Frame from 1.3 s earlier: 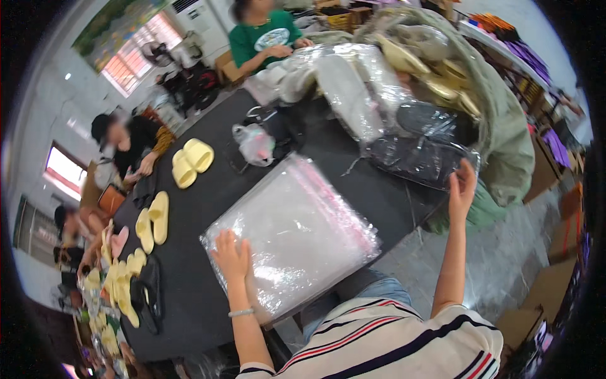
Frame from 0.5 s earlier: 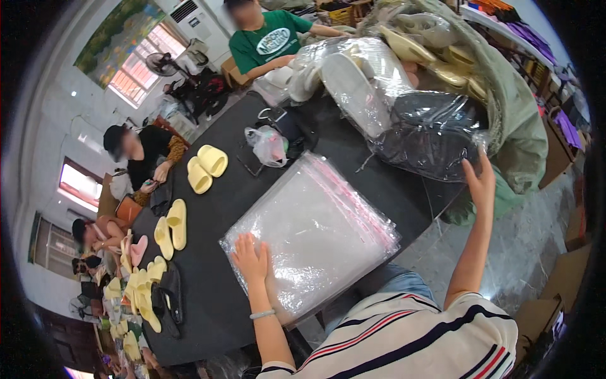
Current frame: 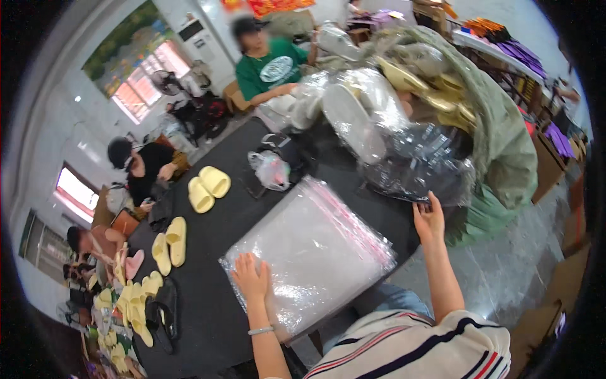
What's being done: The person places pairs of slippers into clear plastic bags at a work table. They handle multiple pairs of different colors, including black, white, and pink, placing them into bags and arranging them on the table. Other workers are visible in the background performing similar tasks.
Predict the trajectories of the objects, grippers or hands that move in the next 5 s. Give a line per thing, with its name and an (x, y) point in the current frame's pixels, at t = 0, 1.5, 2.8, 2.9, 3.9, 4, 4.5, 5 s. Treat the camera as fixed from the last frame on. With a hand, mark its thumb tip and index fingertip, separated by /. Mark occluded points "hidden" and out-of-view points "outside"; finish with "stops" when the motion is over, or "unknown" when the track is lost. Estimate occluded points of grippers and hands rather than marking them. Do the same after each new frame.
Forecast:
pair of black slippers: (419, 163) (290, 253) (294, 260) (295, 261) (298, 263) (299, 262) (317, 238) (353, 170)
clear plastic bag: (419, 165) (284, 255) (293, 266) (295, 267) (296, 267) (296, 265) (296, 264) (302, 261)
left hand: (265, 264)/(248, 253) (230, 267)/(239, 268) (256, 307)/(241, 297) (257, 310)/(242, 301) (262, 285)/(246, 275) (262, 284)/(247, 275) (262, 285)/(249, 276) (288, 281)/(261, 271)
right hand: (431, 193)/(429, 191) (349, 291)/(334, 277) (344, 221)/(331, 208) (350, 219)/(335, 209) (320, 255)/(304, 243) (311, 262)/(292, 251) (327, 236)/(309, 230) (375, 187)/(368, 170)

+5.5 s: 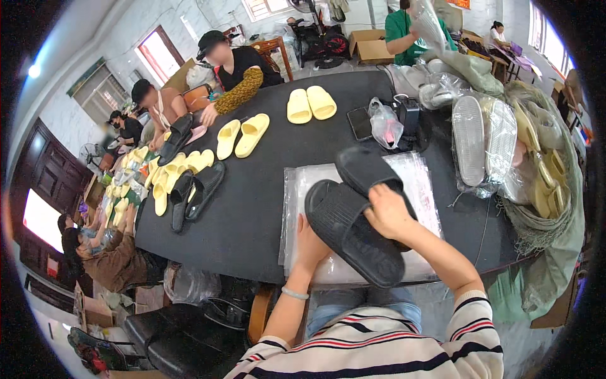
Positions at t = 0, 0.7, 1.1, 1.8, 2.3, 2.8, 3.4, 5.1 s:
pair of black slippers: (364, 214) (366, 219) (366, 219) (365, 218) (333, 209) (283, 238) (283, 237) (175, 174)
left hand: (337, 235)/(327, 211) (302, 184)/(295, 178) (297, 169)/(291, 169) (376, 223)/(365, 200) (332, 215)/(318, 200) (279, 243)/(269, 240) (282, 242)/(267, 231) (309, 206)/(301, 189)
right hand: (367, 210)/(372, 196) (362, 211)/(367, 198) (359, 210)/(364, 196) (392, 183)/(389, 181) (392, 199)/(391, 185) stops

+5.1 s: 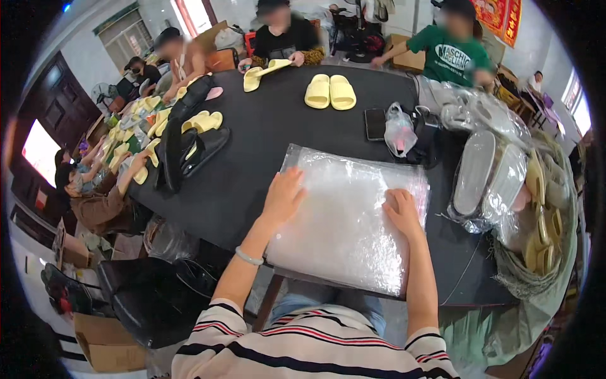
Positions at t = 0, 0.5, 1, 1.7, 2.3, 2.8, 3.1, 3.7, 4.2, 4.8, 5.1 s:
pair of white slippers: (490, 178) (490, 178) (496, 182) (503, 150) (354, 208) (354, 209) (357, 212) (354, 212) (345, 212) (409, 235) (467, 227)
clear plastic bag: (489, 182) (489, 182) (496, 185) (503, 152) (354, 214) (353, 215) (358, 216) (354, 218) stops
left hand: (304, 191)/(301, 171) (309, 199)/(305, 180) (317, 199)/(311, 181) (315, 199)/(308, 179) (307, 205)/(306, 183) (303, 202)/(302, 181) (288, 182)/(292, 178) (299, 212)/(294, 194) (304, 209)/(307, 194) (299, 210)/(304, 192) (298, 214)/(305, 195)
right hand: (388, 207)/(392, 193) (405, 196)/(415, 182) (494, 217)/(505, 226) (485, 205)/(491, 201) (411, 231)/(407, 227) (404, 215)/(401, 213) (425, 207)/(406, 211) (387, 242)/(380, 215) (350, 230)/(337, 206) (420, 235)/(408, 218) (482, 230)/(484, 213)

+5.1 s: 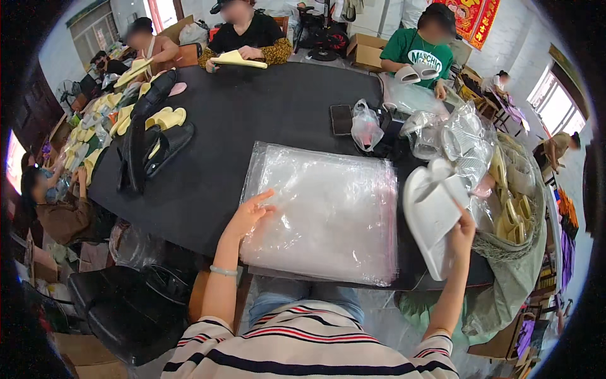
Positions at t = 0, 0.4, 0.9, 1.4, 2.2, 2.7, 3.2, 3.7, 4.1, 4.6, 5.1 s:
pair of white slippers: (436, 214) (347, 194) (334, 212) (327, 213) (329, 215) (337, 205) (316, 196) (315, 197) (315, 198) (255, 201) (202, 110)
clear plastic bag: (320, 212) (317, 212) (316, 207) (307, 214) (309, 208) (316, 213) stops
left hand: (265, 211)/(271, 192) (269, 211)/(271, 190) (270, 204)/(272, 186) (268, 152)/(271, 147) (274, 210)/(273, 196) (281, 223)/(282, 208) (284, 222)/(282, 211) (290, 219)/(289, 206) (329, 204)/(321, 186) (248, 201)/(249, 192) (191, 105)/(193, 96)
right hand: (450, 217)/(451, 201) (365, 205)/(345, 189) (337, 217)/(323, 204) (325, 215)/(313, 203) (328, 216)/(316, 201) (340, 207)/(327, 189) (340, 186)/(335, 176) (359, 190)/(356, 185) (357, 190)/(354, 183) (354, 195)/(351, 190) (356, 195)/(354, 189)

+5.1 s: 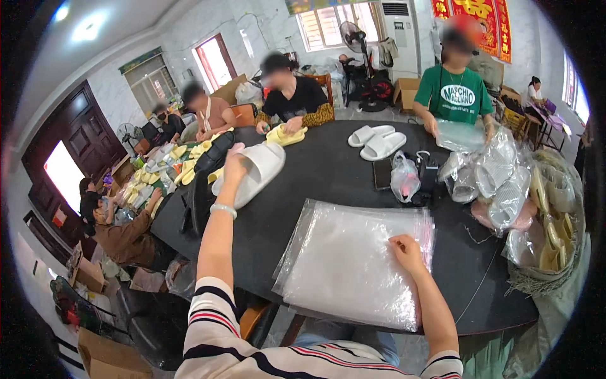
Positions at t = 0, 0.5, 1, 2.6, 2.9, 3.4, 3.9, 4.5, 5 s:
pair of pink slippers: (502, 216) (502, 216) (502, 216) (502, 216) (502, 216) (502, 216) (497, 211) (494, 208) (414, 283)
clear plastic bag: (500, 218) (500, 218) (500, 218) (500, 218) (500, 218) (500, 218) (496, 215) (506, 212) (436, 273)
left hand: (242, 168)/(243, 160) (331, 233)/(327, 215) (330, 241)/(326, 224) (304, 239)/(295, 222) (302, 243)/(292, 222) (302, 244)/(302, 229) (301, 244)/(304, 235) (303, 244)/(306, 235) (306, 245)/(310, 236)
right hand: (393, 244)/(391, 239) (390, 248)/(388, 239) (401, 239)/(408, 222) (479, 224)/(481, 220) (492, 226)/(493, 222) (491, 232)/(494, 228) (480, 227)/(488, 219) (503, 224)/(510, 210) (455, 244)/(459, 235)

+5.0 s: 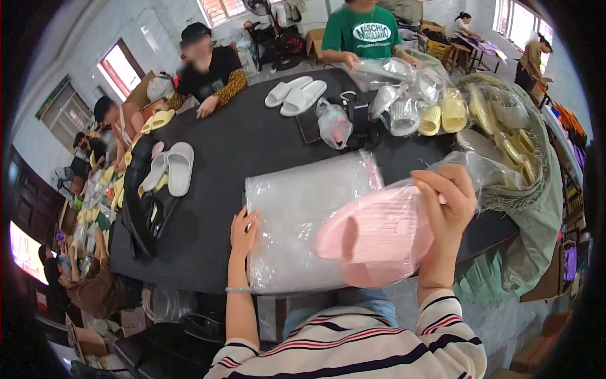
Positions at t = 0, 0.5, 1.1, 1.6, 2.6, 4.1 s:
pair of pink slippers: (381, 235) (320, 215) (325, 217) (310, 221) (300, 222) (299, 237)
clear plastic bag: (402, 220) (320, 209) (327, 210) (318, 226) (310, 224) (307, 233)
left hand: (256, 222)/(257, 212) (256, 221)/(257, 210) (255, 221)/(256, 210) (254, 223)/(252, 212) (262, 252)/(260, 255) (261, 267)/(253, 253)
right hand: (416, 184)/(418, 173) (355, 169)/(353, 144) (383, 212)/(380, 194) (385, 215)/(390, 206) (382, 233)/(379, 237) (380, 219)/(369, 209)

